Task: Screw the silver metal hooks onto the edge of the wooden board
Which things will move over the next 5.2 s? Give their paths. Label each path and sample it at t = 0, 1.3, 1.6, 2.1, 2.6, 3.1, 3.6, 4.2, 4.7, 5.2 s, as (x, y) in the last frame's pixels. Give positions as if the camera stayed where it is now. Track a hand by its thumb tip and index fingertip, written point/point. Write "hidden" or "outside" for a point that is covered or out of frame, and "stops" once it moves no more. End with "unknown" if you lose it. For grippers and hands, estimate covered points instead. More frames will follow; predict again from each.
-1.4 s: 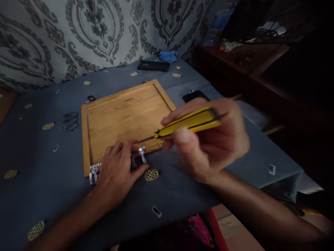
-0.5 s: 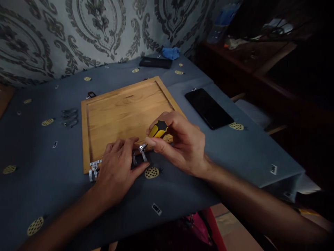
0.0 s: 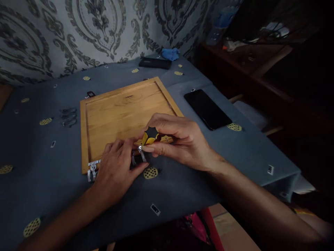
yellow and black screwdriver: (150, 137) (157, 132) (154, 134) (158, 136) (162, 131) (152, 138) (142, 142) (142, 147) (163, 135) (157, 140)
right hand: (141, 152)/(147, 148) (141, 140)/(152, 143) (139, 144)/(146, 140) (144, 147)/(142, 141) (144, 139)/(149, 139) (141, 152)/(139, 144) (129, 147)/(141, 146) (141, 153)/(143, 142) (156, 143)/(162, 137) (149, 148)/(153, 142)

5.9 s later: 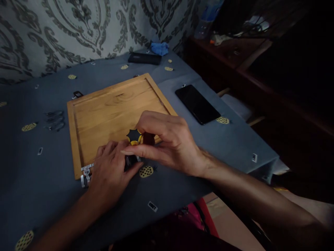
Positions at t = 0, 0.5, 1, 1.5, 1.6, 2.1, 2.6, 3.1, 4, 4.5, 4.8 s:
yellow and black screwdriver: (134, 138) (137, 134) (133, 139) (161, 118) (155, 125) (149, 132) (137, 138) (133, 140) (155, 131) (149, 134) (137, 138)
left hand: (139, 158)/(134, 150) (137, 157)/(134, 144) (139, 158)/(133, 149) (138, 159)/(133, 146) stops
right hand: (120, 150)/(140, 146) (126, 149)/(121, 135) (117, 149)/(136, 148) (142, 123)/(153, 130) (138, 128)/(148, 132) (131, 141)/(141, 141) (129, 154)/(132, 150) (121, 148)/(140, 148) (138, 139)/(151, 142) (135, 143)/(141, 141) (126, 152)/(137, 146)

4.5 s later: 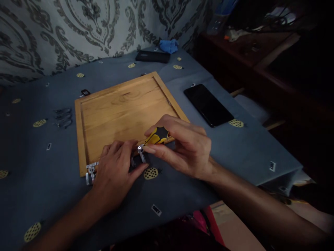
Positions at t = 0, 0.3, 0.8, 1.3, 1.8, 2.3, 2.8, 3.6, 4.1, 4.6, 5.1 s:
yellow and black screwdriver: (157, 136) (144, 140) (145, 137) (170, 133) (160, 137) (153, 140) (164, 143) (165, 134) (160, 136) (141, 145) (133, 147)
left hand: (143, 160)/(139, 148) (142, 159)/(139, 146) (142, 159)/(137, 146) (143, 159)/(138, 146) (143, 160)/(139, 147) (144, 160)/(139, 148) (144, 160)/(139, 147) (142, 160)/(138, 147) (142, 160)/(138, 148) (143, 159)/(139, 147) (143, 158)/(134, 157)
right hand: (142, 145)/(148, 143) (132, 155)/(143, 148) (132, 146)/(146, 146) (150, 144)/(158, 144) (147, 145)/(150, 142) (137, 149)/(147, 146) (147, 148)/(157, 149) (153, 137)/(159, 142) (147, 143)/(158, 146) (131, 160)/(144, 153) (129, 159)/(127, 153)

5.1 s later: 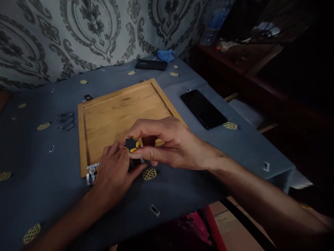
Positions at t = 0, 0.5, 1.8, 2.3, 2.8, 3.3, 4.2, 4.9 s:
yellow and black screwdriver: (132, 145) (141, 137) (146, 145) (145, 145) (163, 133) (161, 129) (150, 142) (147, 147)
left hand: (142, 159)/(134, 158) (142, 160)/(137, 150) (143, 161)/(139, 148) (143, 162)/(140, 151) (143, 162)/(138, 148) (142, 161)/(138, 147) (143, 161)/(138, 148) (143, 163)/(138, 150)
right hand: (128, 155)/(127, 150) (126, 151)/(130, 134) (141, 156)/(131, 145) (130, 157)/(135, 145) (149, 141)/(149, 129) (150, 137)/(151, 132) (138, 152)/(139, 143) (137, 157)/(133, 147)

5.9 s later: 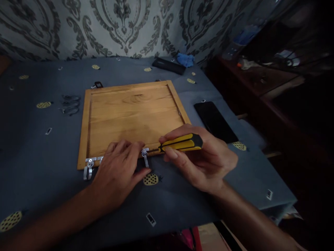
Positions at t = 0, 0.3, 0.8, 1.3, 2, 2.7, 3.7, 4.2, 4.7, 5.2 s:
yellow and black screwdriver: (178, 144) (177, 146) (171, 148) (172, 151) (180, 139) (176, 138) (182, 130) (182, 124) (184, 125) (186, 125)
left hand: (146, 164)/(143, 152) (147, 165)/(145, 149) (148, 165)/(144, 150) (147, 165)/(145, 148) (139, 163)/(135, 133) (136, 168)/(140, 142) unknown
right hand: (164, 149)/(165, 144) (162, 151)/(163, 149) (156, 153)/(158, 150) (156, 157)/(160, 153) (166, 144)/(166, 139) (163, 143)/(164, 137) (167, 134)/(168, 132) (171, 126)/(171, 122) (172, 127)/(173, 122) (173, 126)/(174, 124)

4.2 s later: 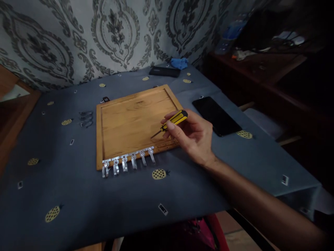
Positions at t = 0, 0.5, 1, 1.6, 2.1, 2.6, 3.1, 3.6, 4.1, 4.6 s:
yellow and black screwdriver: (173, 121) (174, 122) (176, 121) (176, 121) (176, 121) (177, 124) (175, 127) (172, 130) (168, 135) (162, 139)
right hand: (164, 124)/(165, 121) (164, 124)/(166, 121) (165, 124)/(167, 122) (166, 124)/(167, 121) (166, 125)/(168, 124) (166, 127)/(167, 125) (164, 132)/(165, 131) (162, 136)/(163, 135) (156, 143)/(163, 144) (153, 149)/(146, 142)

